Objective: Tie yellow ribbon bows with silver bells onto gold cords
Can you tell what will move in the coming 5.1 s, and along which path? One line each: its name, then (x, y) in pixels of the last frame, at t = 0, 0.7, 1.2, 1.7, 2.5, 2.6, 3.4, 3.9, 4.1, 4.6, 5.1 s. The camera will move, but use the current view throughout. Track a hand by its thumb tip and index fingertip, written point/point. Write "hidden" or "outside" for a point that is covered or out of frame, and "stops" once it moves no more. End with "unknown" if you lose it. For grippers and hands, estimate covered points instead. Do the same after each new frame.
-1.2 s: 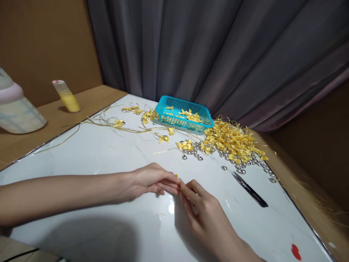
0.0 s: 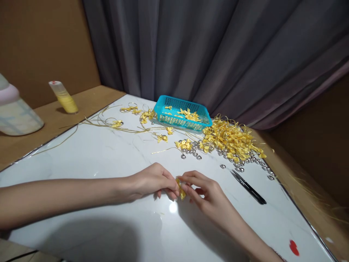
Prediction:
yellow ribbon bow with silver bell and gold cord: (181, 188) (182, 195) (182, 196) (182, 196) (171, 199) (170, 199) (182, 182) stops
left hand: (178, 187)/(178, 195) (178, 188)/(179, 195) (179, 188)/(180, 195) (178, 188)/(178, 195) (172, 193)/(178, 196) (173, 192)/(178, 196) (180, 176)/(182, 181) (178, 181)/(181, 185) (179, 181)/(181, 186) (178, 180)/(180, 186) (180, 178)/(181, 180)
right hand: (183, 185)/(173, 184) (180, 187)/(175, 190) (179, 187)/(176, 191) (179, 186)/(176, 191) (185, 192)/(173, 196) (184, 193)/(174, 196) (189, 184)/(180, 186) (190, 180)/(183, 185) stops

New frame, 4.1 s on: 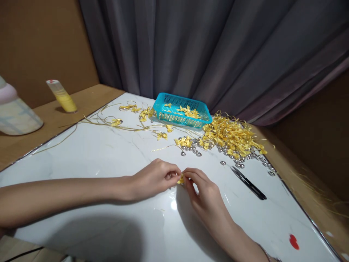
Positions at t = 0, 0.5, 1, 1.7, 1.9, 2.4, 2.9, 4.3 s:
yellow ribbon bow with silver bell and gold cord: (181, 180) (181, 179) (180, 179) (181, 181) (180, 183) (177, 183) (177, 184) (175, 186)
left hand: (178, 177)/(181, 182) (178, 176)/(180, 182) (180, 175)/(181, 177) (179, 179)/(179, 180) (178, 180)/(177, 180) (173, 180)/(170, 184) (172, 177)/(173, 185) (170, 176)/(173, 183)
right hand: (189, 177)/(182, 181) (189, 177)/(181, 181) (189, 177)/(181, 180) (187, 177)/(179, 180) (186, 178)/(178, 182) (183, 177)/(179, 176) (185, 179)/(174, 180) (181, 178)/(172, 178)

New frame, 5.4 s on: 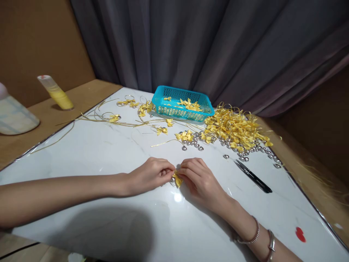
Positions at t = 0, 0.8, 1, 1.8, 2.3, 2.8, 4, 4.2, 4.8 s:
yellow ribbon bow with silver bell and gold cord: (176, 180) (175, 179) (173, 179) (172, 176) (175, 179) (178, 186) (180, 188) stops
left hand: (171, 172)/(174, 176) (170, 174)/(173, 175) (171, 174)/(173, 175) (172, 176)/(176, 178) (171, 180)/(176, 178) (173, 182)/(176, 184) (170, 183)/(171, 187) (170, 184)/(171, 188) (170, 184)/(168, 189)
right hand: (184, 174)/(176, 175) (177, 188)/(171, 182) (177, 187)/(169, 181) (179, 184)/(170, 179) (181, 178)/(181, 176) (179, 180)/(183, 181) (194, 165)/(192, 166) (188, 181)/(178, 179) (198, 174)/(181, 171)

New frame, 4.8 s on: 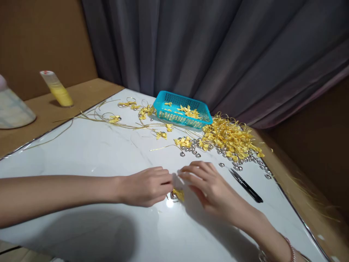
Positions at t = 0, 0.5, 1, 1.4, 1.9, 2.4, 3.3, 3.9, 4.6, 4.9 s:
yellow ribbon bow with silver bell and gold cord: (177, 194) (178, 195) (180, 193) (180, 190) (181, 189) (182, 188) (181, 190) (181, 190) (182, 194) (180, 194)
left hand: (167, 191)/(165, 195) (171, 197)/(169, 196) (172, 189)/(177, 192) (175, 192)/(175, 195) (174, 191)/(174, 191) (177, 193)/(175, 193) (170, 197)/(173, 194) (172, 190)/(168, 191) (180, 191)/(176, 197) (178, 192)/(175, 197)
right hand: (195, 182)/(179, 177) (186, 177)/(181, 186) (185, 181)/(178, 187) (186, 182)/(180, 178) (180, 184)/(184, 181) (186, 184)/(189, 180) (187, 184)/(190, 180) (185, 185)/(189, 181) (186, 191)/(189, 187) (188, 208)/(184, 195)

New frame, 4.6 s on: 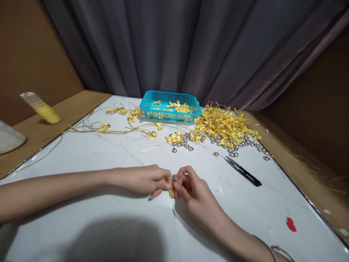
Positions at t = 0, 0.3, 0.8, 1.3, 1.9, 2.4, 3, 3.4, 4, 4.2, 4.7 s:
right hand: (177, 186)/(179, 182) (181, 203)/(175, 190) (181, 199)/(176, 187) (175, 188)/(175, 183) (172, 185)/(173, 182) (175, 187)/(172, 187) (173, 183)/(174, 190) (171, 182)/(172, 188) (171, 181)/(172, 188) (172, 183)/(172, 190) (172, 183)/(170, 191)

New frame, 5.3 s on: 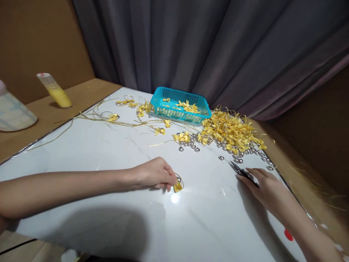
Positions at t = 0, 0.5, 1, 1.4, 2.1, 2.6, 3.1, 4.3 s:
black thread snips: (245, 175) (257, 185) (193, 191) (193, 189) (191, 190) (191, 191) (191, 190) (271, 188)
right hand: (242, 174)/(243, 174) (249, 190)/(248, 188) (193, 193)/(197, 206) (191, 190)/(194, 202) (191, 192)/(194, 204) (192, 194)/(196, 206) (192, 193)/(196, 206) (261, 185)/(265, 192)

